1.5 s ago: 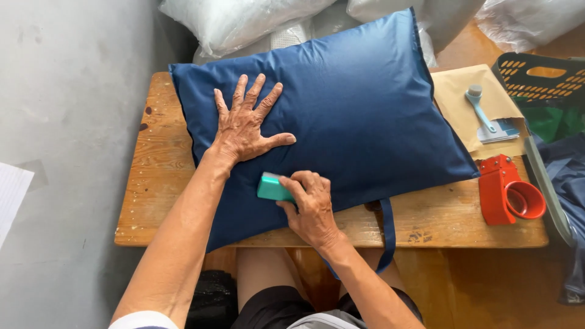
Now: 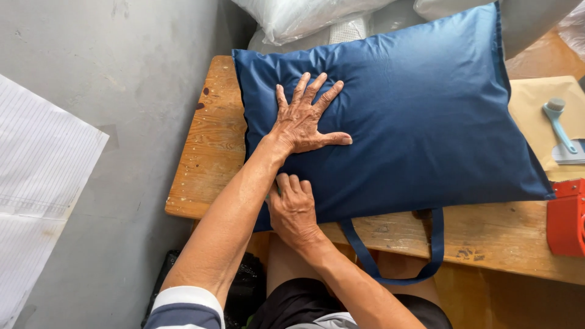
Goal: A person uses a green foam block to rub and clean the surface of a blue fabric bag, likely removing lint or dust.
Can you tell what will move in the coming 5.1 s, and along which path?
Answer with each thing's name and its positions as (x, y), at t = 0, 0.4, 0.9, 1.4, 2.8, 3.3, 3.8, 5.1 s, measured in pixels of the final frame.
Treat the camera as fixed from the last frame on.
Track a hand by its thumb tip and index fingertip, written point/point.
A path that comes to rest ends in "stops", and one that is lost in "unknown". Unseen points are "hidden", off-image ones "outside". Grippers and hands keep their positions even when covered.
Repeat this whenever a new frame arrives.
navy blue stuffed fabric bag with strap: (384, 123) (382, 124) (380, 123) (377, 126) (387, 128) (388, 125) (379, 122) (371, 132)
green cleaning block: hidden hidden (270, 211) (321, 179) (289, 151) (247, 238) (324, 162) (511, 134)
left hand: (352, 140)/(342, 84) (352, 142)/(342, 85) (351, 138)/(342, 83) (352, 136)/(343, 83) (354, 86)/(346, 90) (347, 91)/(346, 88) (320, 89)/(341, 77) (354, 135)/(339, 82)
right hand: (269, 196)/(271, 183) (250, 243)/(252, 228) (273, 222)/(274, 200) (324, 187)/(328, 169) (287, 161)/(299, 140) (238, 245)/(247, 227) (318, 177)/(310, 154) (495, 143)/(546, 119)

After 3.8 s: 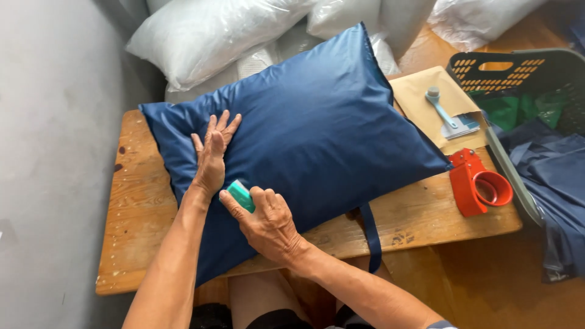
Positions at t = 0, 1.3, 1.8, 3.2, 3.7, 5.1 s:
green cleaning block: (241, 196) (392, 130) (273, 271) (328, 218) (313, 248) (327, 211)
left hand: (218, 130)/(241, 112) (270, 160)/(243, 115) (264, 154)/(241, 113) (309, 173)/(296, 129) (308, 176)/(295, 132) (304, 167)/(297, 135)
right hand: (241, 212)/(223, 193) (384, 140)/(410, 112) (283, 273)/(271, 259) (328, 232)/(325, 204) (323, 260)/(313, 237) (333, 222)/(328, 206)

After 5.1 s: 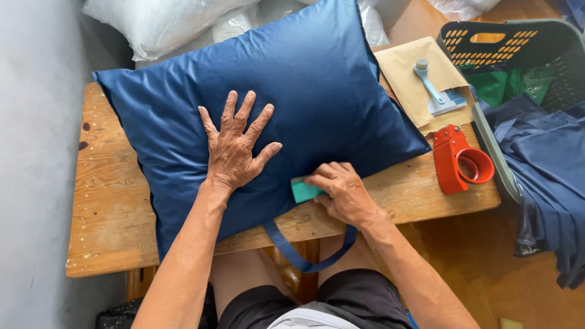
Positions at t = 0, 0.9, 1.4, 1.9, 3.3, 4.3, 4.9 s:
navy blue stuffed fabric bag with strap: (256, 123) (256, 119) (254, 128) (260, 125) (250, 129) (252, 136) (247, 140)
green cleaning block: (307, 189) (318, 195) (374, 225) (402, 179) (382, 273) (303, 210) (408, 147)
left hand: (281, 143)/(273, 108) (277, 134)/(269, 99) (310, 296)/(320, 239) (237, 152)/(237, 162) (252, 206)/(253, 205) (274, 289)/(280, 290) (297, 304)/(286, 269)
right hand: (313, 199)/(308, 184) (322, 212)/(324, 188) (374, 228)/(377, 204) (394, 183)/(415, 173) (377, 276)/(391, 250) (299, 224)/(310, 190) (396, 149)/(441, 122)

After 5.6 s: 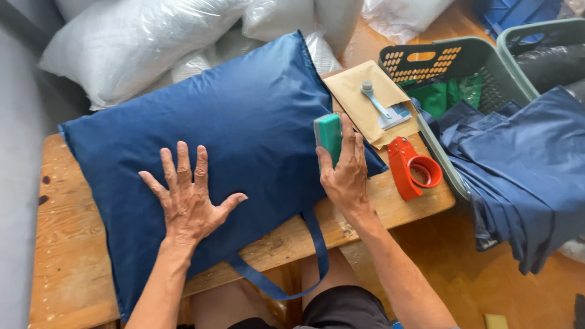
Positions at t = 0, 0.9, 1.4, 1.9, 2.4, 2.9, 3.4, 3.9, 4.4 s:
navy blue stuffed fabric bag with strap: (218, 169) (211, 161) (199, 171) (191, 174) (180, 177) (180, 177) (182, 171) (193, 176) (194, 174)
green cleaning block: (329, 139) (162, 220) (357, 219) (319, 140) (143, 214) (92, 239) (119, 244) (288, 139) (334, 142)
left hand: (245, 197)/(202, 147) (193, 254)/(107, 251) (193, 254)/(105, 252) (194, 255)/(104, 256) (160, 299)/(80, 282) (142, 311)/(77, 288) (158, 271)/(94, 268) (171, 254)/(101, 255) (177, 251)/(103, 253)
right hand: (320, 149)/(345, 115) (172, 235)/(157, 205) (350, 228)/(364, 204) (310, 150)/(340, 119) (162, 224)/(133, 201) (110, 249)/(78, 227) (132, 248)/(117, 234) (284, 151)/(299, 122) (328, 151)/(347, 125)

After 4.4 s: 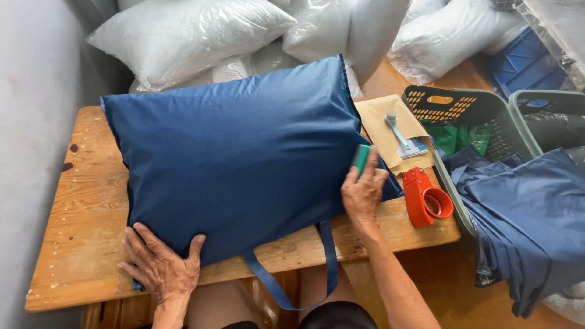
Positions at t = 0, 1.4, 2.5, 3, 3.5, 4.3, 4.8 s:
navy blue stuffed fabric bag with strap: (242, 164) (254, 152) (259, 147) (256, 181) (274, 177) (264, 151) (264, 154)
green cleaning block: (362, 160) (395, 131) (382, 139) stops
small light blue handled brush: (397, 131) (397, 131) (362, 167) (331, 247) (308, 254) (369, 208) (374, 217)
left hand: (202, 237)/(134, 225) (192, 221)/(128, 209) (166, 197)/(112, 179) (143, 169)/(108, 198) (201, 143)/(154, 138) (230, 270)/(232, 268) (224, 281)/(223, 280)
right hand: (355, 167)/(377, 147) (388, 139)/(402, 131) (353, 170)/(353, 166) (321, 252)/(324, 240) (286, 244)/(289, 244) (354, 193)/(355, 207) (356, 214)/(360, 222)

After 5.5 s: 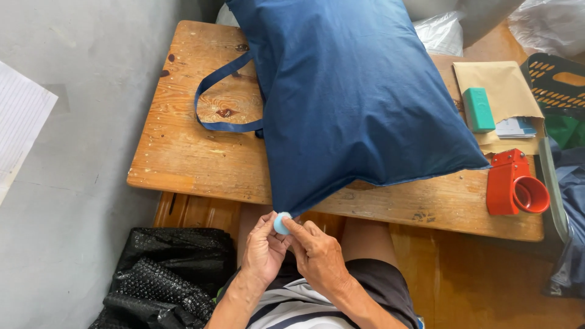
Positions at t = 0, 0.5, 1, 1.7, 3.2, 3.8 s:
small light blue handled brush: (287, 228) (294, 216) (289, 213) (304, 210) (302, 214) (301, 214)
left hand: (275, 215)/(275, 216) (275, 218)/(277, 213) (266, 217)/(279, 213) (276, 206)/(269, 203) (276, 212)/(273, 202) (276, 210)/(274, 203)
right hand: (295, 235)/(287, 217) (295, 222)/(289, 205) (296, 221)/(289, 204) (306, 218)/(301, 197) (306, 222)/(300, 204) (307, 222)/(299, 207)

